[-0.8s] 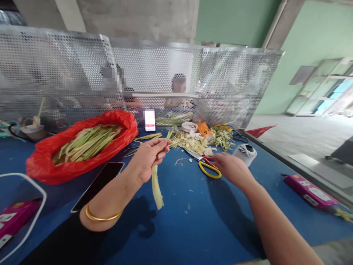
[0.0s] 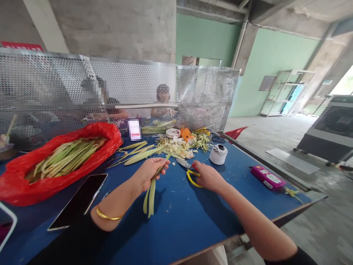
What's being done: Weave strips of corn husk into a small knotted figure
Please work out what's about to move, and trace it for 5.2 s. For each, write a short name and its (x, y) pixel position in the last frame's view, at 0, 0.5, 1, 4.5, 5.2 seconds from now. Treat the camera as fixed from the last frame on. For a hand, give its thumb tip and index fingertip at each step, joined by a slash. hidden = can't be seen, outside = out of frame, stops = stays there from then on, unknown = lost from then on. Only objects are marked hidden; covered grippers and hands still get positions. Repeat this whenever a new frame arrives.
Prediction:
bunch of pale green corn husk strips: (153, 184) (186, 166) hidden hidden (179, 169)
scissors with red and yellow handles: (191, 169) (240, 184) (235, 185) (219, 170) (211, 160)
left hand: (169, 161)/(170, 164) (202, 159)/(199, 157) unknown
right hand: (201, 178)/(194, 165) (240, 192)/(237, 180) (238, 197)/(235, 182) (218, 168)/(219, 175) (205, 161)/(208, 165)

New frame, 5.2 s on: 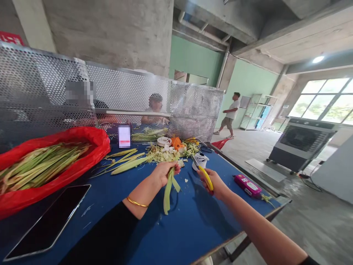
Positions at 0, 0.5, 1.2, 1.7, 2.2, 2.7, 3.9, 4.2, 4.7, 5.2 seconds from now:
bunch of pale green corn husk strips: (171, 179) (137, 194) (139, 198) (140, 200) (140, 198) (133, 219) (130, 218) (131, 218) (130, 219) (132, 206)
scissors with red and yellow handles: (201, 170) (199, 188) stops
short piece of thin white string: hidden hidden (152, 178) (153, 181) (153, 177) (153, 186) hidden hidden hidden (148, 183)
left hand: (177, 160)/(178, 161) (157, 169)/(154, 171) (153, 178)/(151, 182) (152, 178)/(151, 181) (150, 178)/(149, 178) (156, 188)/(156, 189) (150, 177)/(151, 177) (151, 177)/(151, 178) (153, 179)/(153, 180) (149, 179)/(150, 175)
right hand: (196, 171)/(198, 174) (199, 189)/(197, 187) (152, 177)/(155, 183) (154, 177)/(157, 184) (158, 176)/(159, 181) (156, 183)/(155, 188) (153, 185)/(154, 193) (152, 191)/(152, 199) (152, 190)/(153, 197) (153, 186)/(153, 193)

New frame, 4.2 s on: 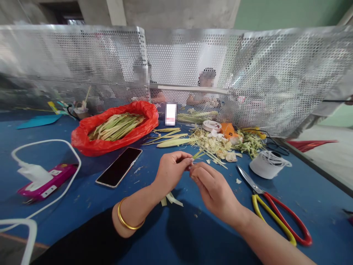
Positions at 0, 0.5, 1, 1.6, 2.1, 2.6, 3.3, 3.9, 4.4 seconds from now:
bunch of pale green corn husk strips: (169, 193) (168, 193) (171, 182) (170, 194) (170, 183) (174, 191) (169, 192) (171, 185) (172, 192)
short piece of thin white string: hidden hidden (191, 165) (203, 175) (192, 162) (191, 164) (204, 171) (190, 162) (191, 163)
left hand: (194, 159)/(194, 160) (196, 162)/(196, 162) (191, 161)/(193, 156) (196, 181)/(202, 184) (190, 155)/(191, 155) (188, 160)/(193, 159) (199, 179)/(203, 181) (189, 157)/(191, 157) (190, 173)/(196, 177)
right hand: (196, 176)/(194, 186) (196, 175)/(196, 184) (197, 171)/(196, 179) (205, 162)/(202, 168) (199, 170)/(197, 177) (195, 178)/(191, 186) (207, 159)/(208, 168) (194, 175)/(188, 180) (197, 170)/(196, 179)

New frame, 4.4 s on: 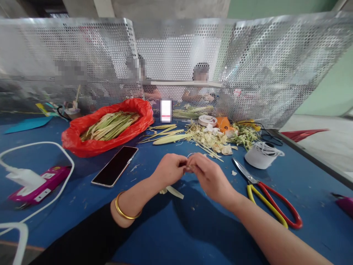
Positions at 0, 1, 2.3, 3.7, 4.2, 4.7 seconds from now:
bunch of pale green corn husk strips: (169, 188) (171, 184) (171, 184) (175, 190) (181, 183) (171, 194)
left hand: (186, 168)/(192, 172) (186, 157)/(188, 157) (187, 159)/(189, 159) (187, 165)/(185, 150) (193, 168)/(183, 152) (174, 187)/(179, 180)
right hand: (192, 165)/(191, 173) (190, 166)/(191, 176) (190, 163)/(190, 172) (193, 163)/(192, 171) (198, 158)/(198, 165) (187, 169)/(189, 177)

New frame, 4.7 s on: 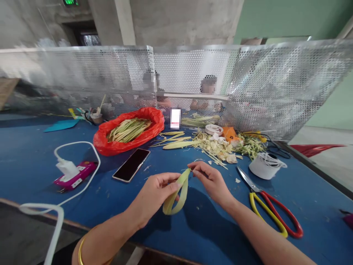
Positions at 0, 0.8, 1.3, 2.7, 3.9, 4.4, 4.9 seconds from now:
bunch of pale green corn husk strips: (180, 190) (193, 195) (196, 226) (186, 214) (188, 206) (191, 207) (191, 207)
short piece of thin white string: hidden hidden (199, 188) (194, 178) stops
left hand: (183, 183)/(187, 179) (202, 184)/(201, 185) (202, 197)/(199, 195) (190, 183)/(188, 185) (189, 172)/(189, 174) (191, 174)/(188, 176) (190, 173)/(188, 174)
right hand: (194, 171)/(195, 178) (205, 172)/(206, 180) (205, 187)/(201, 192) (202, 178)/(202, 183) (202, 181)/(200, 187) (201, 181)/(200, 189) (199, 183)/(198, 189)

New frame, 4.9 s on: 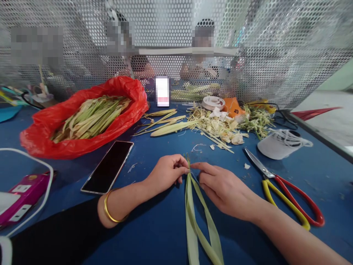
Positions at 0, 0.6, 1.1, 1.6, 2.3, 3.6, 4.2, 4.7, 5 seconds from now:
bunch of pale green corn husk strips: (197, 217) (198, 219) (197, 220) (198, 224) (198, 226) (201, 223) (201, 225) (201, 222) (201, 222)
left hand: (190, 169)/(188, 170) (187, 171)/(189, 175) (193, 174)/(191, 175) (195, 177)/(194, 176) (197, 175)/(195, 176) (191, 174)/(194, 175) (192, 171)/(196, 173) (191, 170)/(198, 169) (186, 170)/(196, 165)
right hand: (204, 183)/(203, 191) (204, 187)/(201, 194) (203, 182)/(201, 191) (197, 173)/(201, 183) (198, 177)/(199, 182) (202, 175)/(191, 170) (201, 176)/(193, 170) (199, 174)/(195, 168) (210, 178)/(200, 173)

